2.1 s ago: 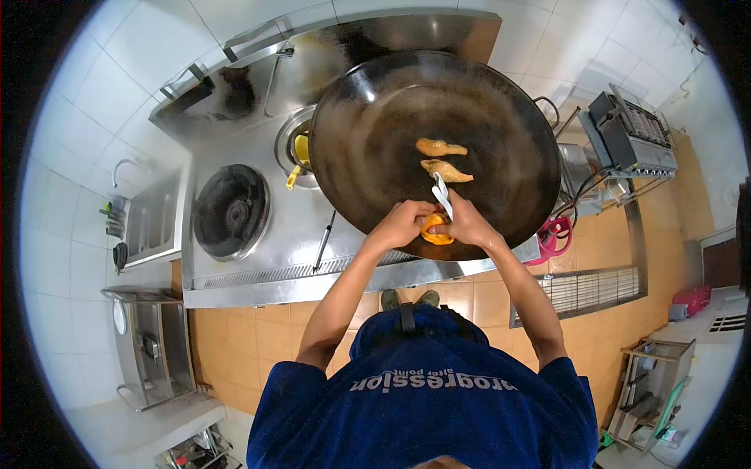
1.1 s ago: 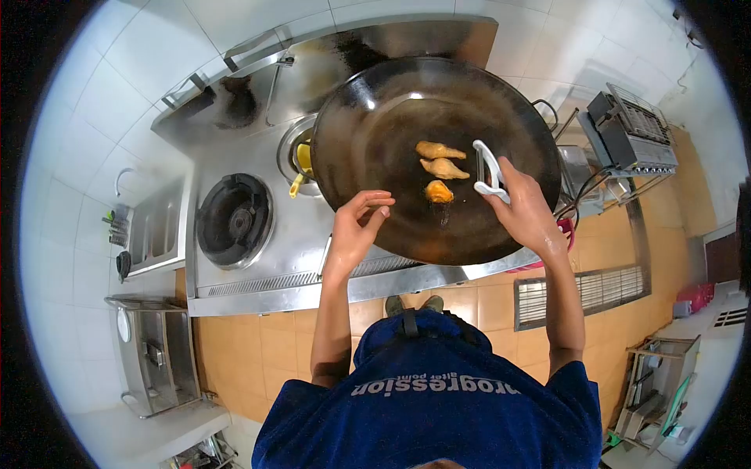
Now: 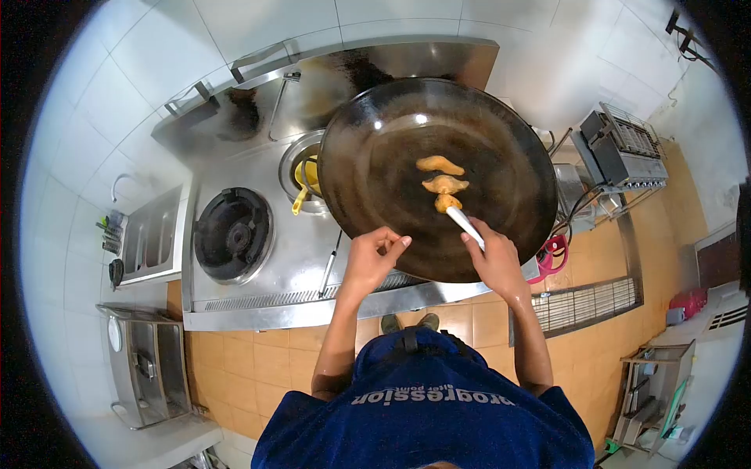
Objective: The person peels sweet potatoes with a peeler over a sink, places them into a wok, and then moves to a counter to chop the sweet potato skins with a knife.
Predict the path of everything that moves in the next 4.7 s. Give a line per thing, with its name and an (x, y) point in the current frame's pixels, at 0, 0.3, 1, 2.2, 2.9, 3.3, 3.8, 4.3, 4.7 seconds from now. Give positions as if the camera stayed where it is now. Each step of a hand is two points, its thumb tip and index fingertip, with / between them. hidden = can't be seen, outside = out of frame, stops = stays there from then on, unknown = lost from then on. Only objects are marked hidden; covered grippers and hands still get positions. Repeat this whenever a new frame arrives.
white Y-shaped peeler: (465, 225) (467, 226) (544, 264) (674, 327) (685, 355) (686, 387) (676, 403) (675, 386) (676, 375)
left hand: (404, 239)/(399, 246) (410, 232)/(418, 232) (544, 269)/(541, 244) (683, 317)/(678, 321) (691, 346)/(685, 350) (694, 381)/(690, 382) (681, 398)/(678, 395) (679, 387)/(677, 385) (678, 377)/(679, 373)
right hand: (468, 230)/(472, 219) (466, 231)/(449, 225) (550, 282)/(546, 271) (679, 329)/(677, 325) (691, 355)/(691, 348) (692, 387)/(689, 381) (679, 404)/(680, 401) (681, 400)/(682, 394) (672, 414)/(674, 412)

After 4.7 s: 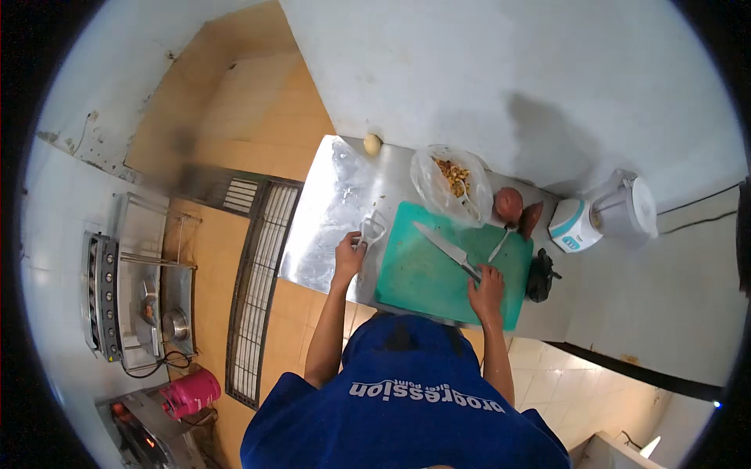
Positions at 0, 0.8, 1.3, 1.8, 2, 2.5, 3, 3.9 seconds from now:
white Y-shaped peeler: (370, 231) (370, 225) (369, 229) (369, 229) (368, 229) (367, 229) (369, 229) (378, 244)
steel chef's knife: (449, 251) (467, 265) (447, 270) (437, 278) (414, 295) (417, 285) (463, 256) (468, 266)
left hand: (364, 241)/(358, 231) (372, 245)/(366, 225) (374, 259)/(372, 241) (373, 258)/(371, 244) (360, 248)/(367, 243) (357, 248)/(365, 245) (378, 248)/(380, 239) (471, 179)/(468, 173)
right hand: (473, 276)/(478, 263) (477, 300)/(484, 291) (456, 302)/(460, 290) (447, 314)/(453, 300) (434, 320)/(436, 306) (433, 313)/(435, 298) (476, 285)/(481, 273) (444, 216)/(455, 196)

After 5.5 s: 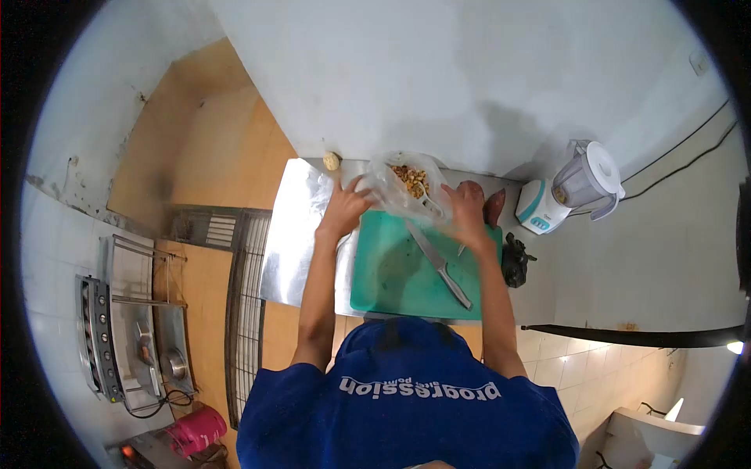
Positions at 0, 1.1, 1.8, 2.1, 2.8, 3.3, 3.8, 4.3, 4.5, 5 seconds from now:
white Y-shaped peeler: hidden (363, 230) (343, 245) stops
steel chef's knife: (438, 263) (438, 263) (438, 252) (494, 261) (496, 257) (492, 267) (479, 261) (450, 235) (453, 224) (446, 210)
metal spoon: (461, 250) (461, 250) (461, 250) (475, 226) (479, 218) stops
left hand: (373, 196)/(379, 185) (350, 242)/(358, 236) (375, 246)/(377, 236) (466, 240)/(465, 229) (465, 221)/(465, 213) (360, 287)/(344, 281) (381, 283)/(371, 265) (418, 233)/(450, 214) (415, 204)/(445, 186) (394, 156)/(428, 170)
right hand: (439, 211)/(443, 190) (355, 245)/(363, 241) (453, 280)/(462, 274) (497, 290)/(500, 294) (500, 285)/(498, 290) (491, 297)/(498, 293) (477, 289)/(483, 285) (455, 253)/(462, 237) (465, 260)/(473, 247) (460, 245)/(449, 252)

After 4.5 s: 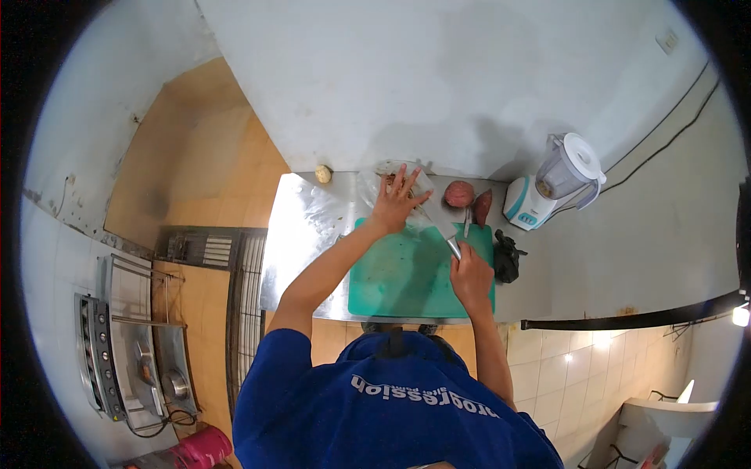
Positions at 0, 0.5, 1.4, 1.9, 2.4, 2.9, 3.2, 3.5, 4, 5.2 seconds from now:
steel chef's knife: (441, 223) (436, 211) (435, 207) (433, 202) (431, 215) (434, 214) (433, 213) (431, 214) hidden (450, 215)
left hand: (404, 207)/(431, 188) (381, 163)/(415, 175) (360, 162)/(404, 175) stops
right hand: (455, 255)/(462, 242) (449, 241)/(440, 249) (444, 227)/(438, 242) (445, 225)/(439, 241) (442, 235)/(437, 249) stops

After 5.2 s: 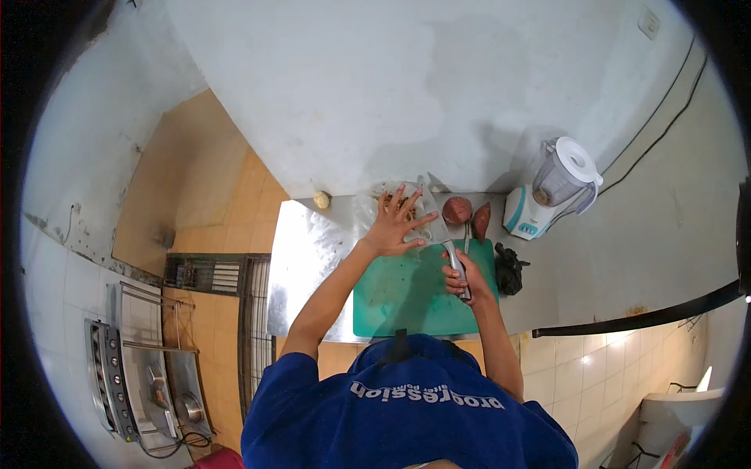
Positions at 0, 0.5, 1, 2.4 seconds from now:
right hand: (458, 246)/(443, 254) (465, 254)/(449, 263) (462, 262)/(448, 271) (456, 270)/(463, 260)

